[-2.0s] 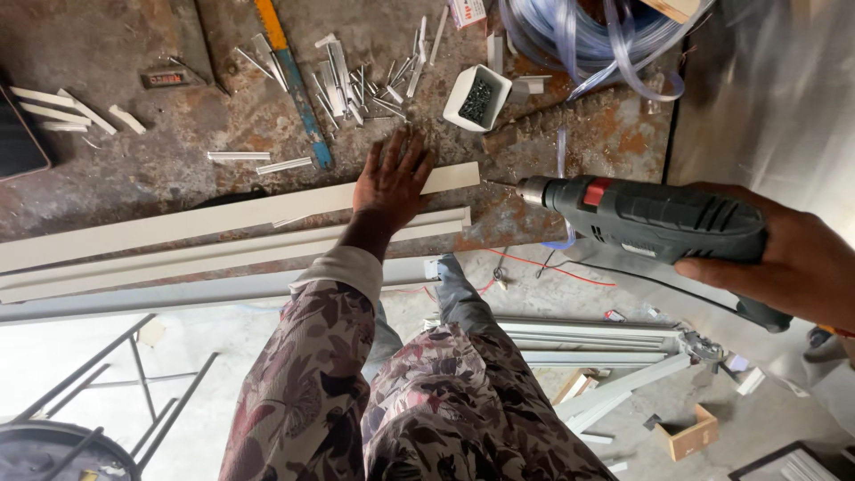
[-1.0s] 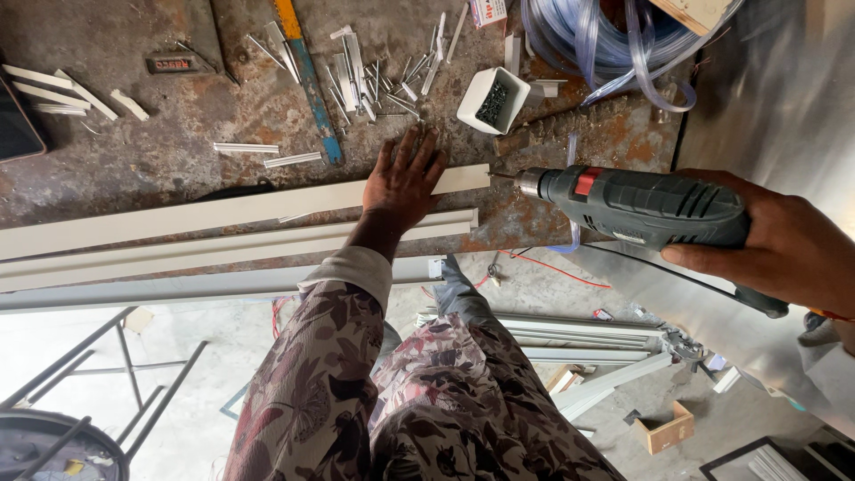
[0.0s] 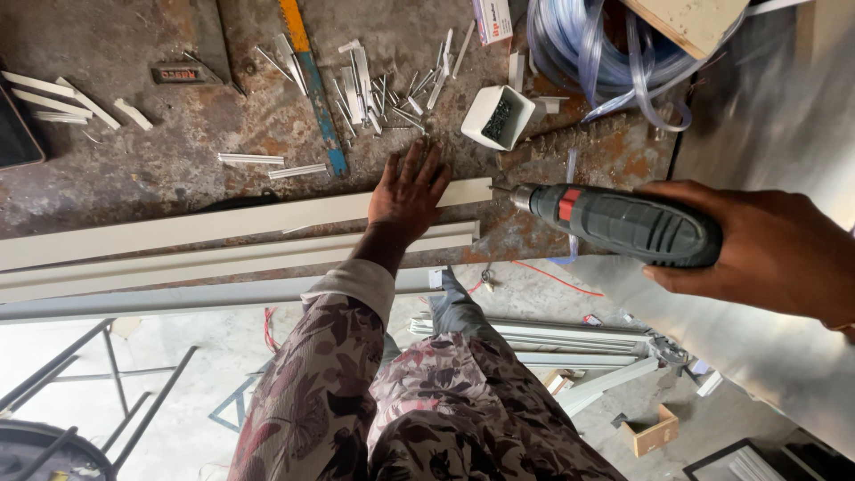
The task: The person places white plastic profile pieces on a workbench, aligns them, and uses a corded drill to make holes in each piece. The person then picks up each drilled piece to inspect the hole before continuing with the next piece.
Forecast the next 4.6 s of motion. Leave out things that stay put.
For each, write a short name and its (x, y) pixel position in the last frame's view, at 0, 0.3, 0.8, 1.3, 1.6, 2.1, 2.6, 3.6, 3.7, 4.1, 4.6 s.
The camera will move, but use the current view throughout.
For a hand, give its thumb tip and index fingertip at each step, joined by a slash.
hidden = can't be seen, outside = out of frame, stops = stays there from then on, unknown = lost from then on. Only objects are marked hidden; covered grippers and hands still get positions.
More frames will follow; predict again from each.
dark green corded drill: (625, 224) (616, 232) (617, 230) (617, 227) (616, 226) (611, 225) (607, 227) (617, 231) (625, 224) (629, 237) (631, 231)
right hand: (649, 279)/(649, 193) (654, 285)/(639, 206) (650, 283)/(634, 195) (657, 283)/(636, 196) (653, 284)/(635, 194) (653, 278)/(628, 193) (660, 281)/(621, 196) (666, 278)/(638, 197) (655, 278)/(652, 196) (657, 293)/(657, 213) (667, 286)/(663, 204)

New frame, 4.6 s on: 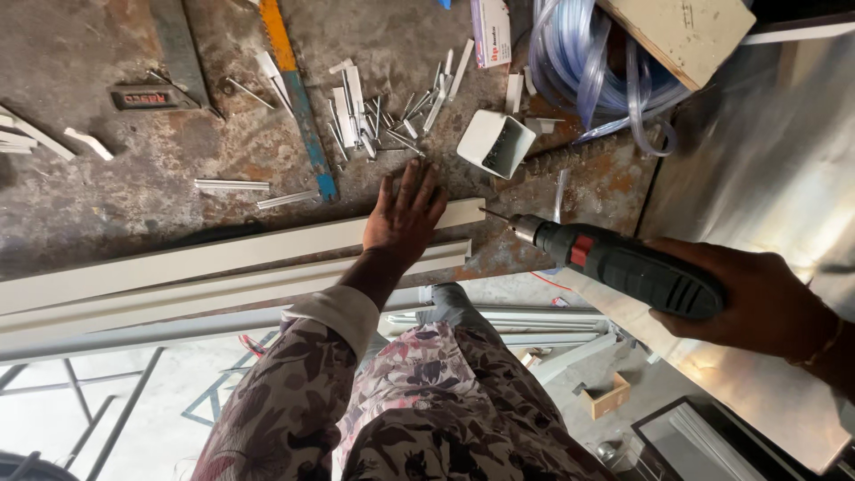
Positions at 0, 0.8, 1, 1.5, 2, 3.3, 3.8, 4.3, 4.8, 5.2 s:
dark green corded drill: (628, 267) (622, 279) (622, 281) (621, 276) (618, 285) (559, 276) (573, 259) (637, 305) (716, 359) outside
long white plastic profile: (227, 254) (231, 254) (230, 253) (228, 252) (235, 250) (291, 273) (288, 275) (335, 368) (326, 420) (295, 430)
left hand: (435, 224)/(441, 186) (431, 220)/(441, 186) (432, 222)/(440, 186) (431, 221)/(441, 184) (433, 228)/(441, 184) (443, 257)/(434, 198) (432, 255)/(429, 226) (467, 324)/(474, 275) (491, 342)/(499, 327) (476, 337)/(485, 358)
right hand: (659, 323)/(659, 244) (662, 326)/(645, 253) (670, 323)/(643, 253) (663, 327)/(639, 247) (657, 326)/(640, 257) (585, 297)/(563, 276) (588, 275)/(572, 257) (646, 356)/(619, 323) (678, 418)/(670, 377) outside

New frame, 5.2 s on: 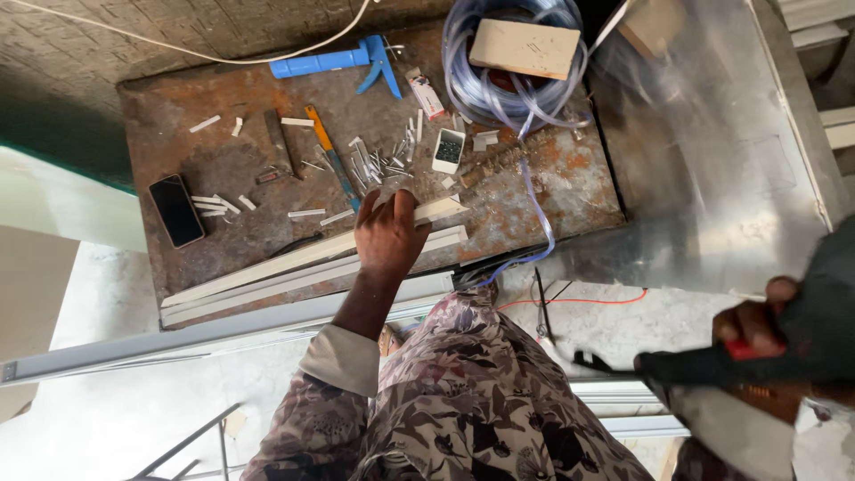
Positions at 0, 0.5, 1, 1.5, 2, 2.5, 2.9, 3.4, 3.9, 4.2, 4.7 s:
dark green corded drill: (822, 321) (609, 315) (607, 310) (608, 312) (618, 318) (604, 335) (606, 331) (602, 330) stops
long white plastic profile: (311, 255) (295, 240) (281, 256) (278, 256) (278, 256) (279, 252) (276, 250) (280, 247) (280, 244) stops
left hand: (419, 217)/(410, 207) (407, 194)/(410, 155) (391, 213)/(398, 174) (398, 208)/(398, 170) (412, 209)/(403, 173) (420, 198)/(413, 167) (419, 195)/(412, 164) (420, 192)/(414, 159) (420, 187)/(412, 155) stops
right hand: (809, 337)/(811, 290) (617, 369)/(635, 321) (610, 363)/(630, 310) (612, 371)/(636, 309) (618, 398)/(646, 326) (622, 392)/(650, 313) (616, 395)/(648, 318) stops

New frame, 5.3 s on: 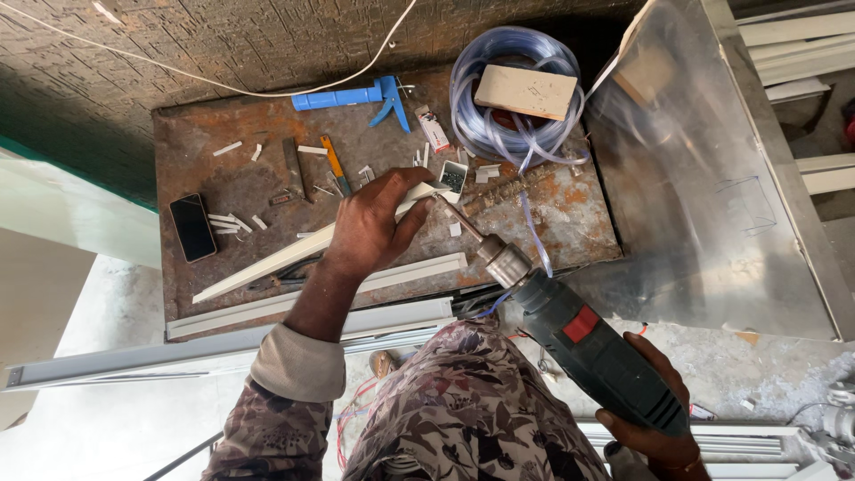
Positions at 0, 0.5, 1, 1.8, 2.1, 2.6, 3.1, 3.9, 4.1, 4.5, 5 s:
dark green corded drill: (594, 346) (595, 346) (595, 347) (598, 349) (600, 352) (608, 353) (600, 350) (607, 348) stops
long white plastic profile: (305, 247) (308, 247) (310, 247) (314, 247) (314, 247) (316, 246) (318, 244) (319, 245) (320, 246) (321, 245) (328, 243)
left hand: (432, 204)/(426, 174) (434, 200)/(429, 176) (438, 203)/(430, 177) (441, 205)/(433, 179) (445, 208)/(438, 181) (437, 200)/(435, 177) (438, 198)/(437, 176) (445, 202)/(443, 180) (447, 203)/(445, 181) (449, 200)/(445, 178) (451, 203)/(466, 174)
right hand: (602, 410)/(632, 337) (602, 413)/(630, 338) (604, 413)/(633, 339) (607, 417)/(635, 341) (610, 417)/(638, 342) (602, 411)/(629, 336) (613, 416)/(637, 340) (617, 415)/(643, 339) (624, 418)/(648, 340) (628, 422)/(657, 345) (622, 420)/(650, 346)

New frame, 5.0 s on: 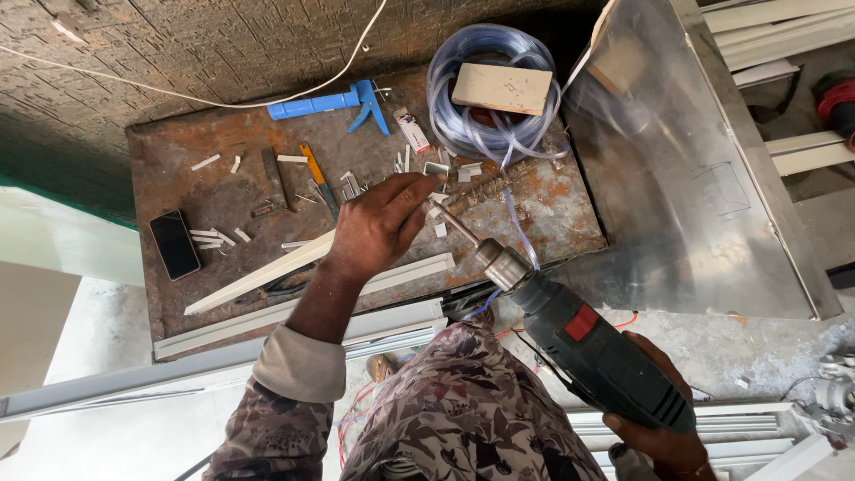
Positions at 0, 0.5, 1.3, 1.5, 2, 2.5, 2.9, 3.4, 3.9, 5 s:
dark green corded drill: (593, 347) (615, 324) (609, 295) (604, 288) (582, 269) (578, 247) (577, 234) stops
long white plastic profile: (299, 257) (313, 244) (333, 242) (327, 250) (327, 262) (315, 266) (312, 270) (308, 275) (309, 271) (317, 259)
small white corner bracket: hidden hidden hidden hidden (437, 217) (437, 217) (437, 217) (441, 217) (450, 246) (447, 239)
left hand: (423, 208)/(435, 178) (447, 212)/(444, 162) (455, 215)/(460, 175) (453, 226)/(443, 192) (447, 256)/(439, 234) (431, 262)/(424, 241) (435, 264)/(429, 246) (440, 267)/(432, 248) (439, 260)/(431, 241) (452, 248)/(444, 229)
right hand: (608, 414)/(633, 338) (631, 386)/(625, 328) (629, 325)/(611, 303) (642, 306)/(608, 297) (611, 267)/(576, 275) (611, 247)/(603, 254) (561, 260)/(580, 244) (449, 217)/(447, 217) (457, 243)/(450, 239) (452, 242)/(450, 241)

